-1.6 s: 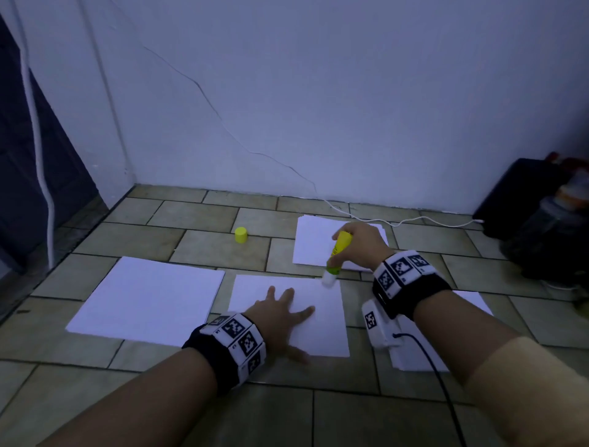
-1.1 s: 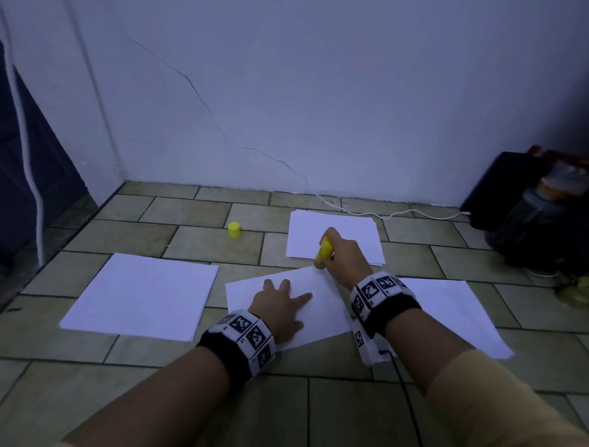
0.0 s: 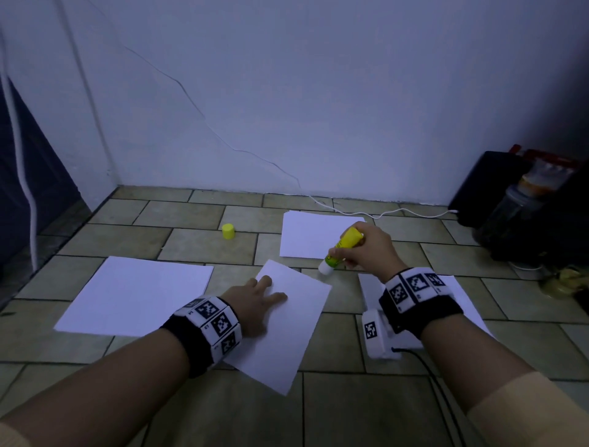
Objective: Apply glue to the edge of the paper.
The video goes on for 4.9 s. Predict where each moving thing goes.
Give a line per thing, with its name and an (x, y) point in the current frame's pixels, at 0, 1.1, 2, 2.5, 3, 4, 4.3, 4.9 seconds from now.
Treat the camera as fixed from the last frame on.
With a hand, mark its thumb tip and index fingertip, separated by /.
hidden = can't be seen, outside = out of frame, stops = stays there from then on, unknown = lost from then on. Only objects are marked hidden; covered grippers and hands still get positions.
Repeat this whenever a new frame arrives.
yellow glue stick: (341, 251) (310, 281) (351, 249) (312, 251) (341, 286) (312, 249) (285, 248) (336, 291)
white paper sheet: (274, 323) (281, 317) (284, 317) (284, 317) (286, 315) (283, 319) (286, 317) (291, 316)
left hand: (268, 328)/(284, 293) (275, 318)/(271, 289) (286, 322)/(284, 291) (286, 311)/(282, 291) (285, 308)/(297, 281) (263, 309)/(267, 280) (268, 307)/(265, 281) (252, 289)/(268, 274)
right hand: (330, 253)/(343, 244) (310, 286)/(303, 271) (349, 251)/(351, 240) (311, 255)/(310, 243) (342, 290)/(336, 275) (310, 252)/(312, 241) (283, 254)/(284, 242) (333, 301)/(327, 283)

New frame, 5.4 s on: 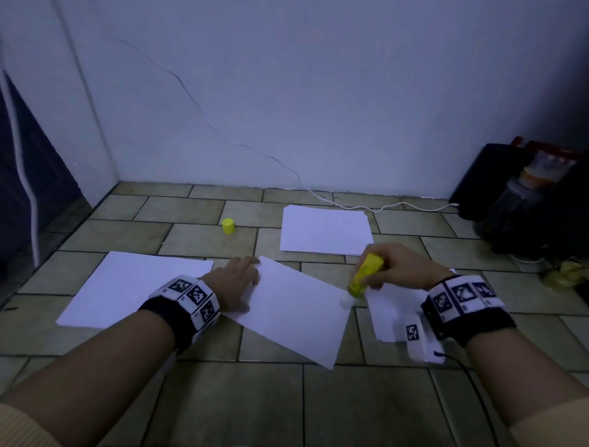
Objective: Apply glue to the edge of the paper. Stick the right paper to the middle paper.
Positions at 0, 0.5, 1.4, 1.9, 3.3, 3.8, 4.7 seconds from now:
yellow glue stick: (363, 277) (297, 230) (242, 228) stops
white paper sheet: (290, 309) (291, 295) (294, 303) stops
white paper sheet: (425, 305) (425, 305) (425, 305) (419, 300) (297, 271) (290, 280) (291, 285)
left hand: (250, 305)/(259, 279) (259, 312)/(254, 274) (267, 316)/(252, 273) (257, 315)/(254, 273) stops
right hand: (361, 281)/(359, 270) (292, 236)/(294, 230) (244, 247)/(254, 218) (359, 299)/(363, 257) (278, 288)/(300, 246) (267, 297)/(295, 261) (267, 303)/(293, 265)

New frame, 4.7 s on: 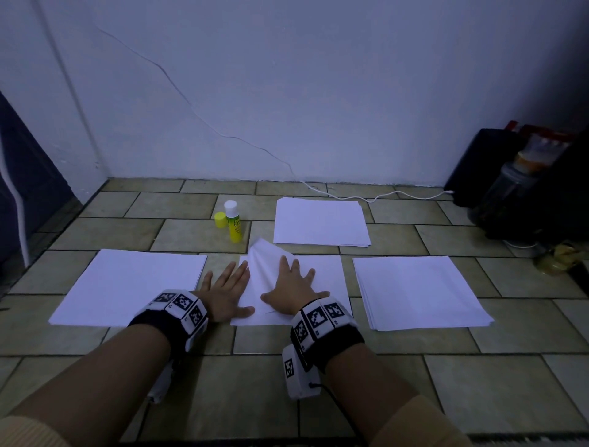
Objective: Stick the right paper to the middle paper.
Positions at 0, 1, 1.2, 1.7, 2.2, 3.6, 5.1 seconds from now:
white paper sheet: (283, 277) (284, 278) (284, 283) (290, 287) (289, 287) (290, 288) (286, 315)
left hand: (252, 310)/(245, 270) (252, 310)/(245, 270) (250, 312)/(247, 272) (236, 336)/(240, 255) (252, 308)/(250, 260) (236, 323)/(246, 258) (256, 310)/(251, 261)
right hand: (261, 295)/(286, 256) (259, 296)/(289, 255) (235, 287)/(276, 263) (266, 296)/(271, 277) (268, 309)/(271, 277) (301, 299)/(322, 257) (305, 283)/(287, 263)

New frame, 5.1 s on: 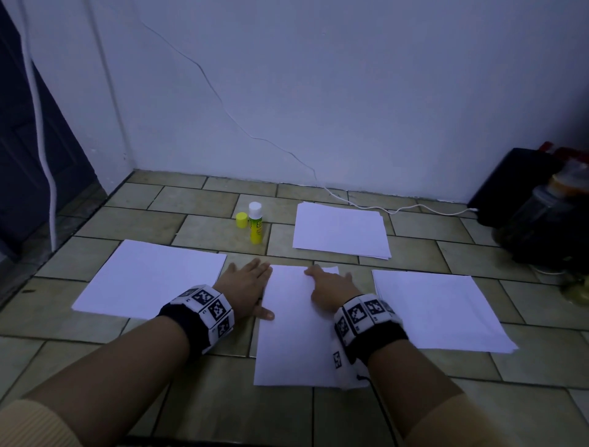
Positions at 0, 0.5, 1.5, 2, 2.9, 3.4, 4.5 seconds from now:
white paper sheet: (303, 323) (304, 329) (311, 306) (310, 307) (297, 317) (301, 318) (304, 296)
left hand: (273, 314)/(269, 264) (273, 297)/(261, 273) (273, 328)/(261, 267) (275, 321)/(261, 269) (280, 340)/(276, 264) (284, 313)/(272, 265) (281, 323)/(265, 262)
right hand: (324, 291)/(305, 269) (324, 291)/(328, 276) (284, 297)/(277, 266) (317, 306)/(340, 267) (280, 307)/(281, 267) (305, 321)/(320, 274) (335, 329)/(346, 258)

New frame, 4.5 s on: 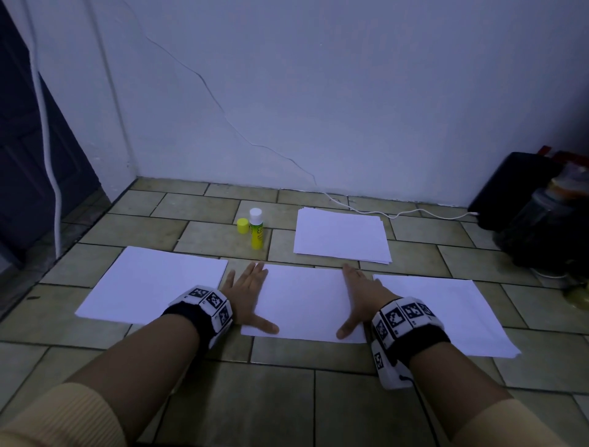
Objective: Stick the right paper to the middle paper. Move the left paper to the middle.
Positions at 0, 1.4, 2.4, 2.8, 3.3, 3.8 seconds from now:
white paper sheet: (305, 301) (343, 220) (341, 234) stops
left hand: (282, 328)/(266, 268) (284, 320)/(263, 265) (285, 313)/(265, 265) (286, 314)/(265, 266) (279, 320)/(259, 267) (252, 309)/(239, 256)
right hand: (337, 334)/(347, 263) (375, 239)/(370, 219) (366, 255)/(366, 238) (368, 244)/(379, 232) (360, 334)/(401, 284) (359, 355)/(399, 286)

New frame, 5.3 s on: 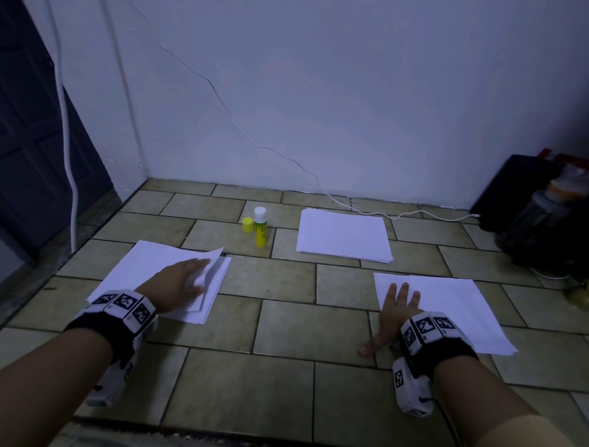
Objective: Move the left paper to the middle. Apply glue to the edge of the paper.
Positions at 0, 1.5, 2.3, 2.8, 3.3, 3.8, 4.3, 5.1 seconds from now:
yellow glue stick: (260, 227) (260, 227) (260, 227) (260, 227) (272, 223) (341, 242) (337, 267) (362, 273)
white paper sheet: (158, 278) (215, 269) (286, 295) (290, 295) (289, 296) (293, 297) (293, 298) (290, 318)
left hand: (204, 286)/(206, 256) (249, 263)/(241, 272) (295, 318)/(319, 295) (297, 321)/(317, 294) (299, 321)/(313, 294) (307, 320)/(316, 284) (307, 321)/(308, 287) (284, 308)/(294, 287)
right hand: (357, 347)/(400, 284) (379, 295)/(387, 289) (399, 287)/(397, 289) (276, 236)/(281, 220) (265, 221)/(271, 221) (337, 249)/(342, 236) (333, 274)/(333, 262) (353, 286)/(365, 263)

